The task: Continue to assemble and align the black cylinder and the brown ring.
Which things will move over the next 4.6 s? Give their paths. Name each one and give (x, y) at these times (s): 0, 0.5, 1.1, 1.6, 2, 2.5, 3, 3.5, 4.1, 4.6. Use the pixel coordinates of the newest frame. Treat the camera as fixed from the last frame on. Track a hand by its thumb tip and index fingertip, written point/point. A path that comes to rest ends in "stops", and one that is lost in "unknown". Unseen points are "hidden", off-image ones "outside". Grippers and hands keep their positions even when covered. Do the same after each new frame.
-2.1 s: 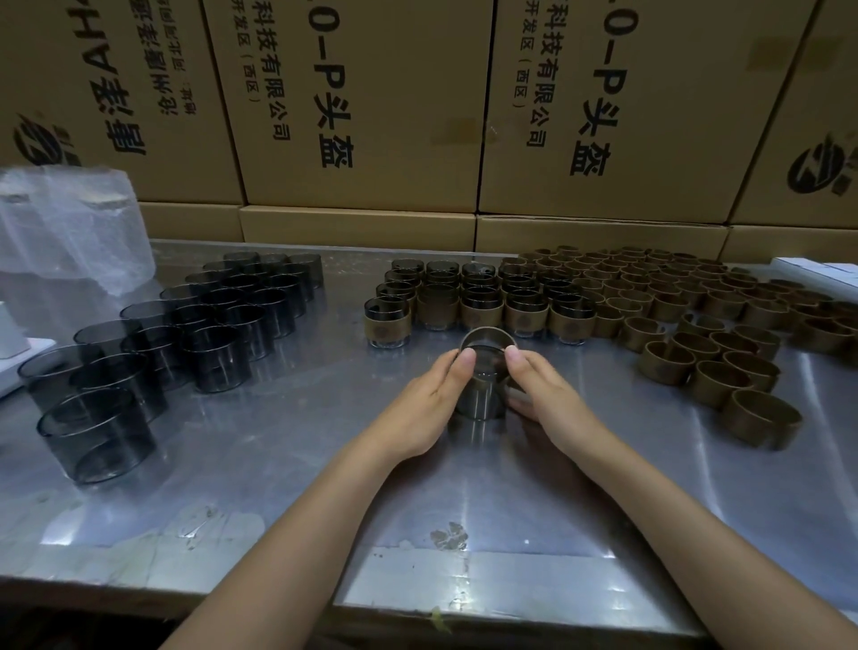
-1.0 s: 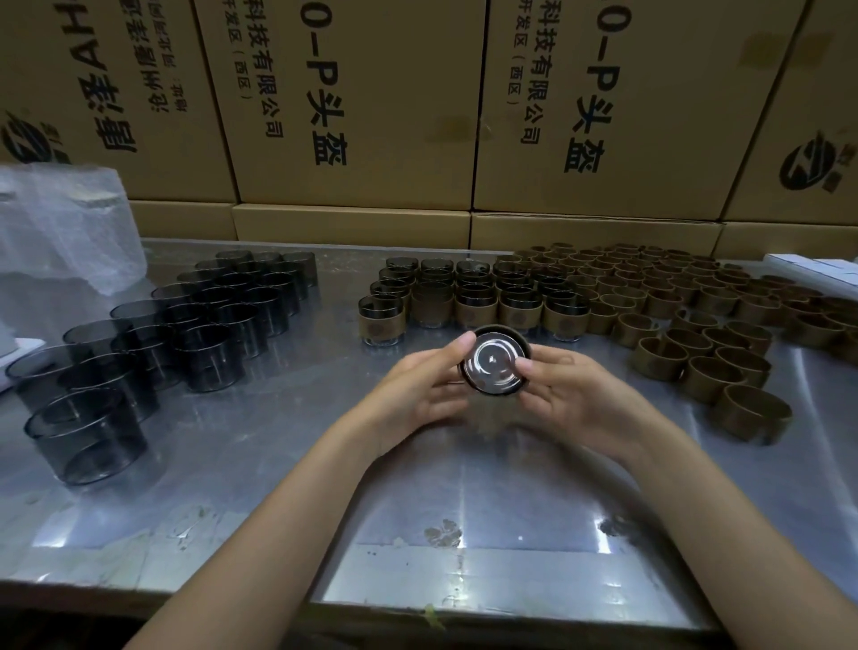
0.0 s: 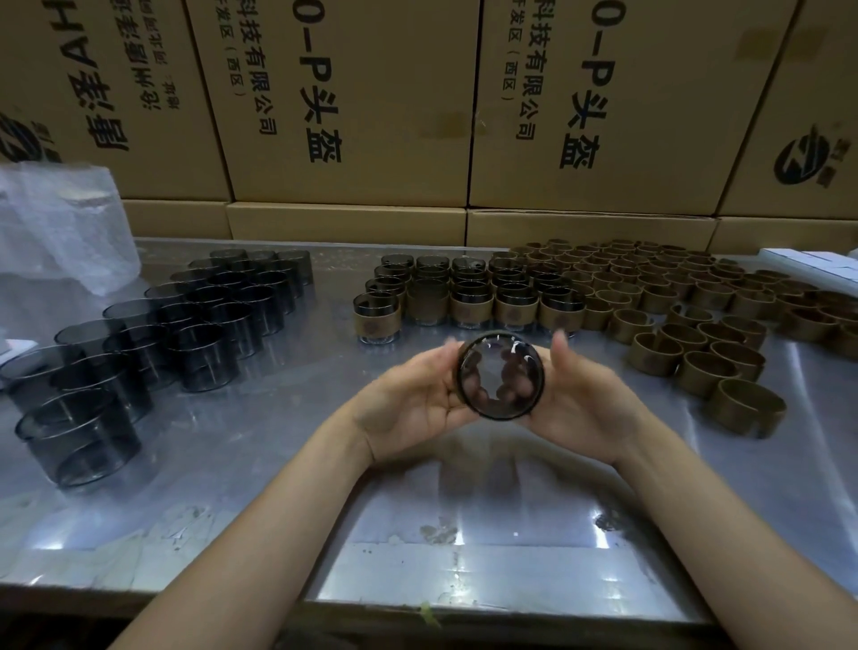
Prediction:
black glass cylinder with brown ring: (500, 375) (494, 403) (477, 378) (433, 326) (431, 320) (422, 322) stops
black glass cylinder: (205, 357) (205, 357) (205, 357) (205, 357) (205, 357) (192, 351) (311, 345) (464, 373) (501, 374) (497, 379)
left hand: (478, 338)/(513, 348) (471, 326)/(475, 393) (491, 384)/(475, 375) (434, 325)/(424, 314) (433, 331)/(423, 304) (301, 363)/(257, 307) (347, 360)/(348, 361) (475, 383)/(489, 381) (461, 374)/(469, 362) (449, 374)/(463, 362)
right hand: (526, 338)/(465, 351) (518, 321)/(509, 379) (502, 339)/(491, 355) (506, 346)/(504, 346) (507, 345)/(506, 346) (508, 348)/(508, 344) (505, 354)/(504, 348) (457, 426)/(460, 396) (472, 368)/(494, 332) (619, 363)/(646, 336)

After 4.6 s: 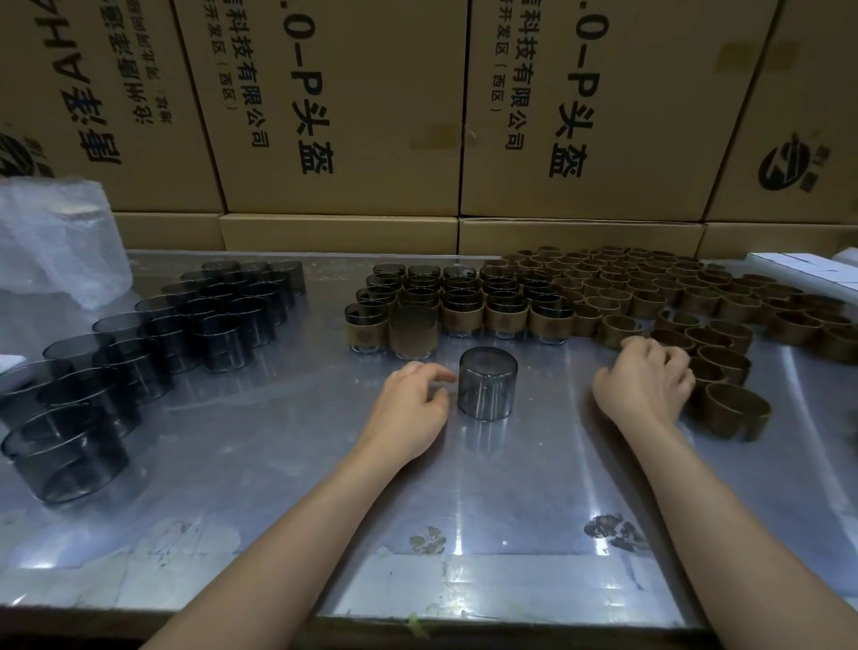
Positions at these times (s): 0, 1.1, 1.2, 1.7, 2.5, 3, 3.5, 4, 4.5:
black glass cylinder: (487, 383) (487, 383) (487, 383) (486, 380) (482, 377) (477, 370) (476, 370) (476, 390) (488, 431)
brown ring: (643, 359) (498, 340) (485, 339) (485, 356) (483, 355) (477, 353) (477, 362) (475, 387) (485, 392)
left hand: (439, 383)/(454, 370) (482, 356)/(473, 304) (466, 341)/(465, 303) (489, 370)/(478, 331) (478, 353)/(481, 347) (462, 348)/(468, 342) (456, 362)/(456, 343) (476, 364)/(493, 378) (467, 429)/(514, 400)
right hand: (608, 369)/(634, 341) (480, 346)/(483, 320) (484, 342)/(483, 310) (500, 339)/(483, 341) (489, 356)/(483, 336) (490, 356)/(475, 344) (489, 364)/(480, 344) (488, 389)/(463, 386) (523, 415)/(452, 399)

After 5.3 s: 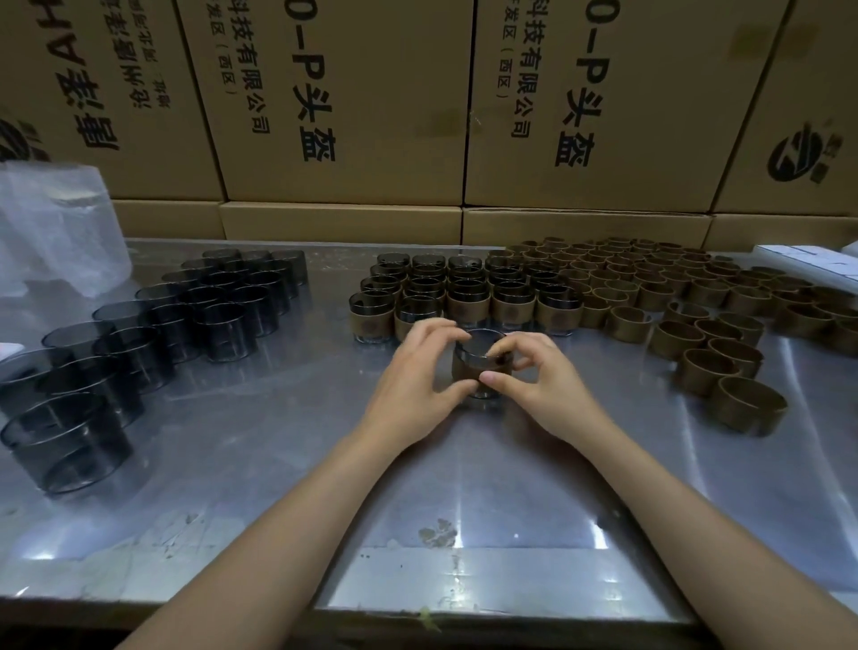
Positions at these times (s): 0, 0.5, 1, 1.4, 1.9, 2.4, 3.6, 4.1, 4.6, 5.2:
black glass cylinder: (481, 363) (467, 328) (465, 323) stops
black glass cylinder: (66, 442) (66, 442) (66, 442) (66, 442) (66, 442) (92, 434) (502, 359) (501, 373) stops
brown ring: (481, 367) (469, 337) (467, 330) stops
brown ring: (705, 371) (705, 371) (705, 371) (705, 371) (705, 371) (705, 371) (705, 371) (705, 371) (670, 367) (523, 315)
left hand: (475, 382)/(469, 339) (405, 327)/(335, 296) (404, 329)/(343, 297) (391, 333)/(343, 300) (353, 388)/(344, 363) (227, 423)/(164, 374) (460, 352)/(478, 333) (439, 368)/(465, 352) (442, 365)/(465, 353) (467, 311)/(491, 309)
right hand: (479, 377)/(483, 358) (465, 334)/(501, 313) (466, 325)/(503, 312) (476, 376)/(471, 377) (481, 366)/(476, 373) (482, 363)/(475, 372) (479, 356)/(506, 317) (586, 348)/(616, 332) (614, 368)/(628, 337) (548, 305)/(534, 289)

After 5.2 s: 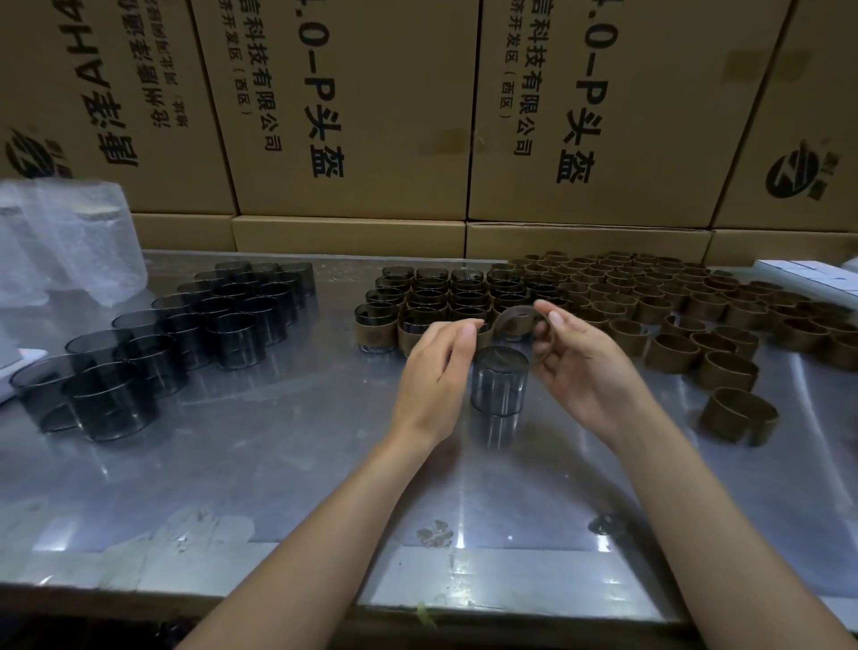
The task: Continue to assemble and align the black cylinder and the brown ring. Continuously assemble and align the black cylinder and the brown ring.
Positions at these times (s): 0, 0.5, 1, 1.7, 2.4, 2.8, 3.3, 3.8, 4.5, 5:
black glass cylinder: (499, 381) (499, 381) (502, 385) (497, 382) (485, 370) (490, 356) (489, 352) (491, 350) (511, 367) (489, 371)
brown ring: (517, 326) (496, 347) (500, 348) (495, 353) (486, 342) (490, 333) (491, 340) (492, 343) (511, 364) (486, 371)
left hand: (466, 322)/(489, 320) (471, 329)/(490, 357) (487, 338)/(497, 343) (472, 340)/(491, 354) (466, 332)/(480, 328) (464, 319)/(481, 330) (463, 325)/(476, 335) (477, 332)/(490, 338) (488, 360)/(524, 359) (457, 301)/(485, 355)
right hand: (543, 317)/(530, 302) (497, 348)/(483, 327) (501, 331)/(483, 324) (478, 362)/(488, 341) (488, 345)/(478, 332) (507, 322)/(482, 322) (510, 326)/(494, 319) (508, 344)/(477, 350) (538, 357)/(476, 344) (495, 367)/(493, 353)

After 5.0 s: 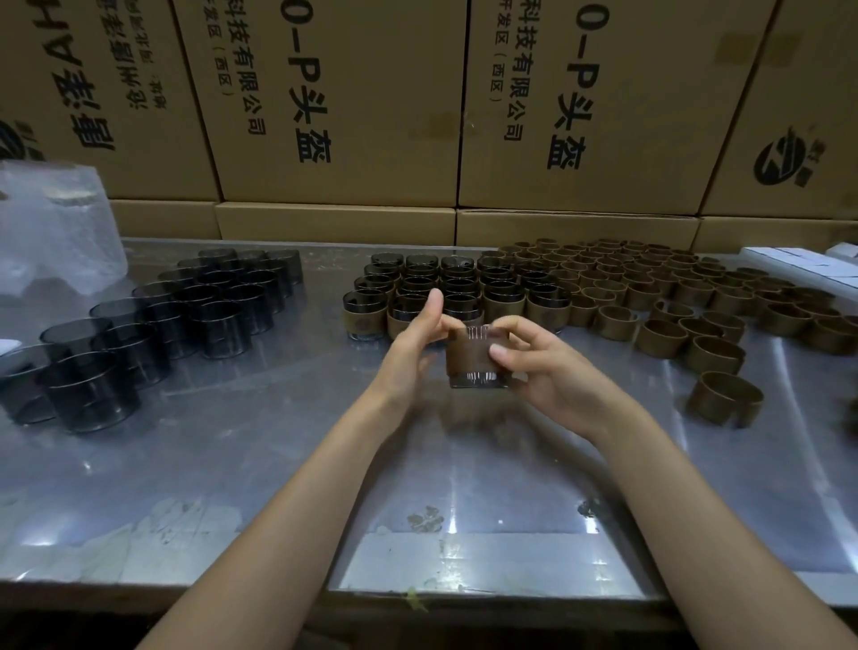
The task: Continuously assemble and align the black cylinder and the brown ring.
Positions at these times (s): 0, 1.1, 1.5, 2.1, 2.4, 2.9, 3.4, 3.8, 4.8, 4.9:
black glass cylinder: (479, 357) (511, 323) stops
black glass cylinder: (91, 391) (91, 391) (91, 391) (91, 391) (91, 391) (103, 391) (343, 360) (471, 359) (477, 367) (477, 370)
brown ring: (476, 357) (511, 330) stops
left hand: (446, 285)/(475, 341) (380, 333)/(348, 301) (410, 335)/(341, 307) (389, 332)/(336, 309) (351, 363)/(337, 336) (227, 380)/(158, 363) (385, 370)/(387, 357) (504, 354)/(516, 340) (437, 333)/(449, 362) (436, 329)/(445, 358)
right hand: (485, 353)/(483, 338) (496, 322)/(539, 314) (472, 332)/(536, 320) (495, 328)/(548, 314) (511, 347)/(547, 324) (519, 348)/(546, 328) (517, 349)/(538, 330) (515, 337)/(514, 349) (457, 363)/(473, 324) (452, 364)/(469, 331)

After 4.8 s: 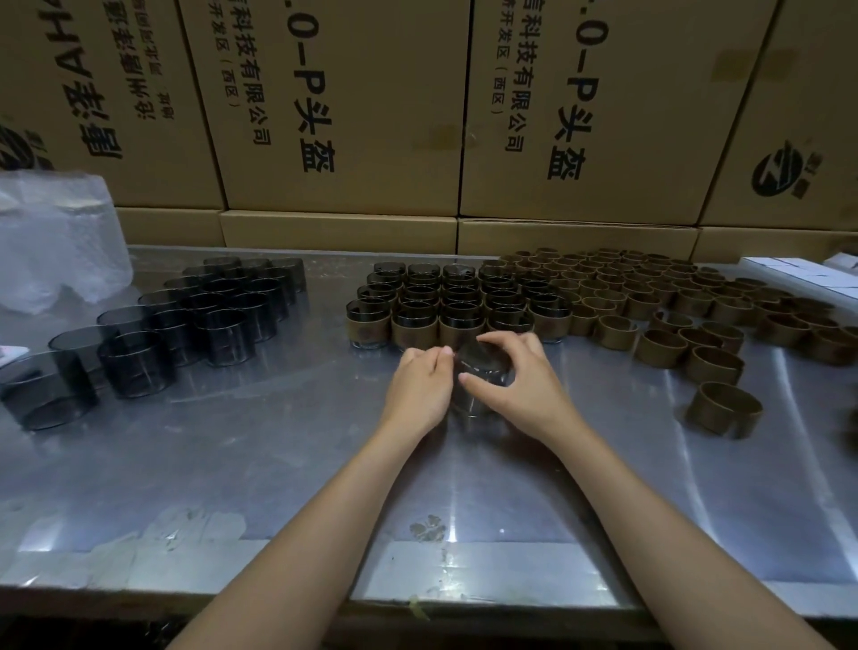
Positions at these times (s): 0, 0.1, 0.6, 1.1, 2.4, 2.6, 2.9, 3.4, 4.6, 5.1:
black glass cylinder: (479, 377) (479, 379) (479, 382) (479, 382) (479, 382) (479, 382) (481, 380) (480, 373) (490, 346) (499, 351)
brown ring: (724, 409) (724, 409) (728, 411) (626, 384) (489, 336) (486, 339) (480, 345) (480, 344) (491, 340) (499, 349)
left hand: (439, 342)/(451, 371) (439, 338)/(447, 367) (434, 332)/(453, 362) (437, 331)/(450, 365) (457, 322)/(481, 343) (460, 328)/(482, 347) (461, 334)/(493, 329) (457, 330)/(468, 328) (467, 334)/(488, 343) (477, 343)/(510, 340)
right hand: (459, 373)/(475, 334) (454, 373)/(471, 340) (603, 372)/(654, 363) (590, 371)/(622, 357) (497, 321)/(485, 305) (499, 320)/(477, 313) (496, 324)/(462, 327) (479, 337)/(479, 337) (514, 337)/(472, 337) (536, 328)/(468, 330)

